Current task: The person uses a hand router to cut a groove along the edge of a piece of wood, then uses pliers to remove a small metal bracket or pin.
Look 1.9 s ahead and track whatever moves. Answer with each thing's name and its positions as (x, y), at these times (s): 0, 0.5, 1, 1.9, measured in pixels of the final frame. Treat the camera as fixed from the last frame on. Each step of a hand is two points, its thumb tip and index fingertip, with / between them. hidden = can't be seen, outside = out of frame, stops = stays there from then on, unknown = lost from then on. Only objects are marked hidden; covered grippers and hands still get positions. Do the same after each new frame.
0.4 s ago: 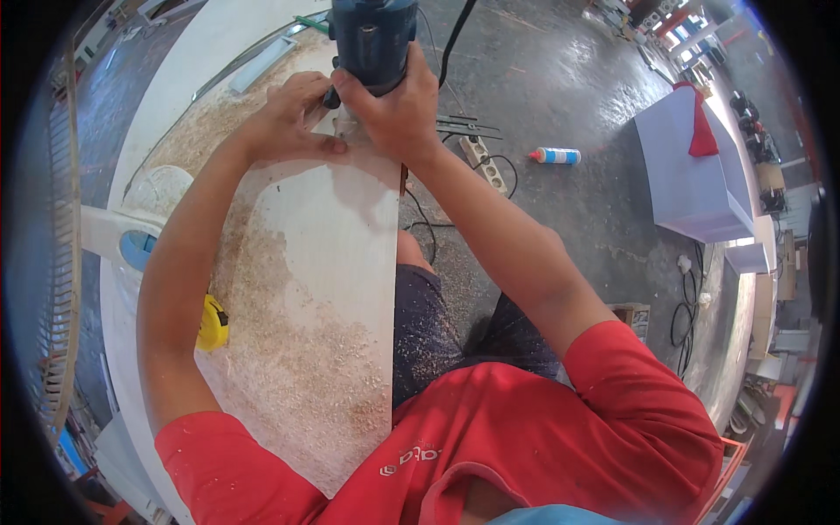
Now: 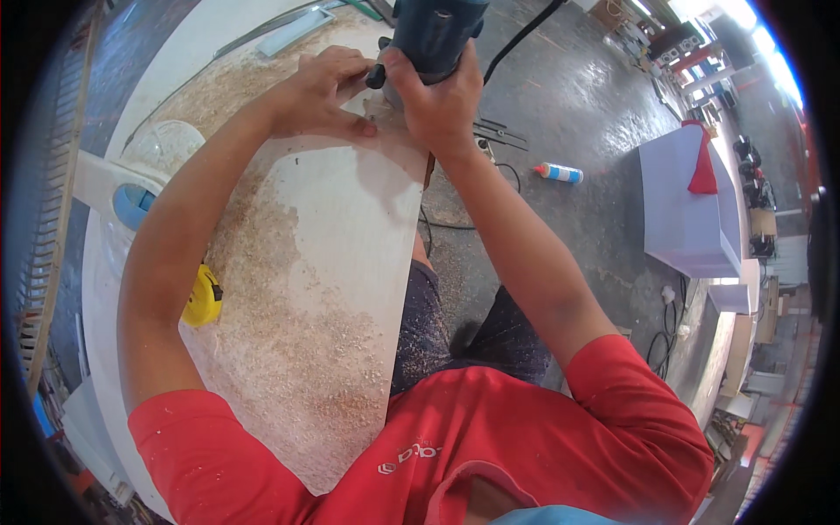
left hand: (366, 133)/(372, 77) (365, 133)/(373, 76) (370, 124)/(357, 81) (367, 131)/(354, 86)

